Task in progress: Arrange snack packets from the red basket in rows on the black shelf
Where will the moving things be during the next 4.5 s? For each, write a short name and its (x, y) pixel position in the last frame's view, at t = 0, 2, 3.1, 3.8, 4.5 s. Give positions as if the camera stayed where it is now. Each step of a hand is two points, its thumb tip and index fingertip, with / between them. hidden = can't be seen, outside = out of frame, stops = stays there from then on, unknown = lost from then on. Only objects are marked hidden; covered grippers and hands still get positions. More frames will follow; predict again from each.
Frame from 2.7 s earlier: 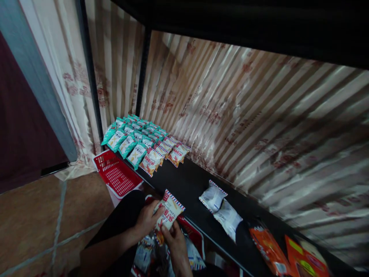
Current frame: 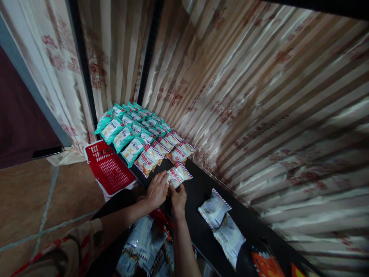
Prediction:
red and white snack packet with striped edges: (177, 176) (177, 158) (173, 160) stops
left hand: (167, 184)/(169, 175) (170, 171)/(172, 162) (169, 190)/(174, 186) (143, 237)/(151, 230) (135, 237)/(143, 225)
right hand: (171, 182)/(173, 182) (175, 165)/(180, 162) (174, 186)/(173, 182) (151, 236)/(150, 223) (144, 250)/(146, 236)

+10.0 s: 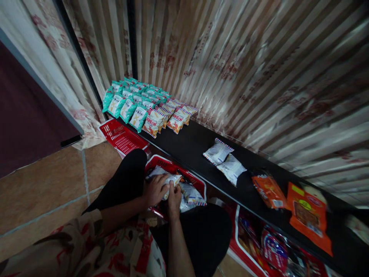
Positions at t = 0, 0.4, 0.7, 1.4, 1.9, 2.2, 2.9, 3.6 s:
red and white snack packet with striped edges: (170, 183) (169, 183) (168, 183) (163, 181) (159, 181) (158, 181) (158, 192) (155, 193)
left hand: (168, 185)/(170, 177) (169, 189)/(169, 176) (168, 192)/(168, 176) (163, 192)/(162, 173) (155, 185)/(158, 174) (154, 182)/(160, 177) unknown
right hand: (172, 182)/(170, 185) (173, 184)/(170, 186) (172, 184)/(170, 186) (168, 185)/(169, 184) (165, 186)/(167, 181) (164, 186)/(167, 182) (163, 193)/(167, 177) (158, 195)/(161, 182)

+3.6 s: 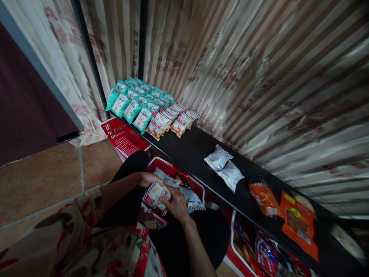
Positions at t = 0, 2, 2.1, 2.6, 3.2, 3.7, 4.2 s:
red and white snack packet with striped edges: (157, 196) (171, 183) (172, 183) (172, 184) (173, 181) (175, 170) (178, 159)
left hand: (163, 188)/(165, 190) (173, 187)/(171, 181) (174, 188)/(172, 180) (173, 193)/(171, 183) (170, 183)/(175, 177) (172, 171)/(173, 169) (173, 158)/(174, 154)
right hand: (160, 199)/(163, 186) (174, 187)/(175, 187) (175, 187)/(175, 187) (175, 186)/(174, 186) (176, 185)/(173, 179) (174, 179)/(173, 172) (174, 165)/(175, 162)

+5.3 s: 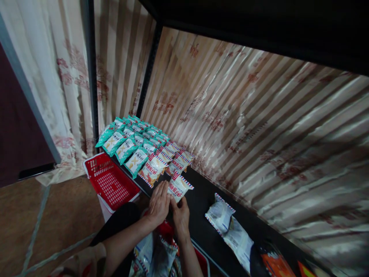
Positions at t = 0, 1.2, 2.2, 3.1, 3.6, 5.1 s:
red and white snack packet with striped edges: (178, 189) (175, 175) (172, 174) stops
left hand: (169, 195)/(169, 183) (171, 190)/(170, 179) (170, 188)/(169, 178) (166, 213)/(174, 209) (165, 251)/(170, 247) (155, 256)/(162, 246)
right hand: (172, 196)/(174, 194) (171, 181)/(174, 180) (172, 181)/(177, 177) (174, 208)/(171, 200) (173, 249)/(170, 238) (171, 259)/(171, 249)

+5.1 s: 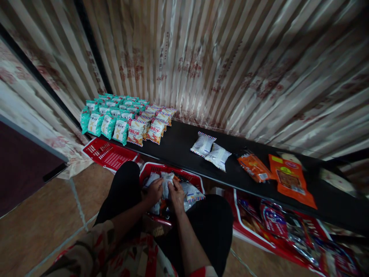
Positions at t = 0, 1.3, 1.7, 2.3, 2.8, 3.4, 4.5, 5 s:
left hand: (160, 186)/(165, 180) (165, 185)/(168, 179) (164, 188)/(166, 180) (164, 189)/(167, 181) (164, 193)/(167, 182) (169, 200)/(168, 184) (166, 200)/(166, 180) unknown

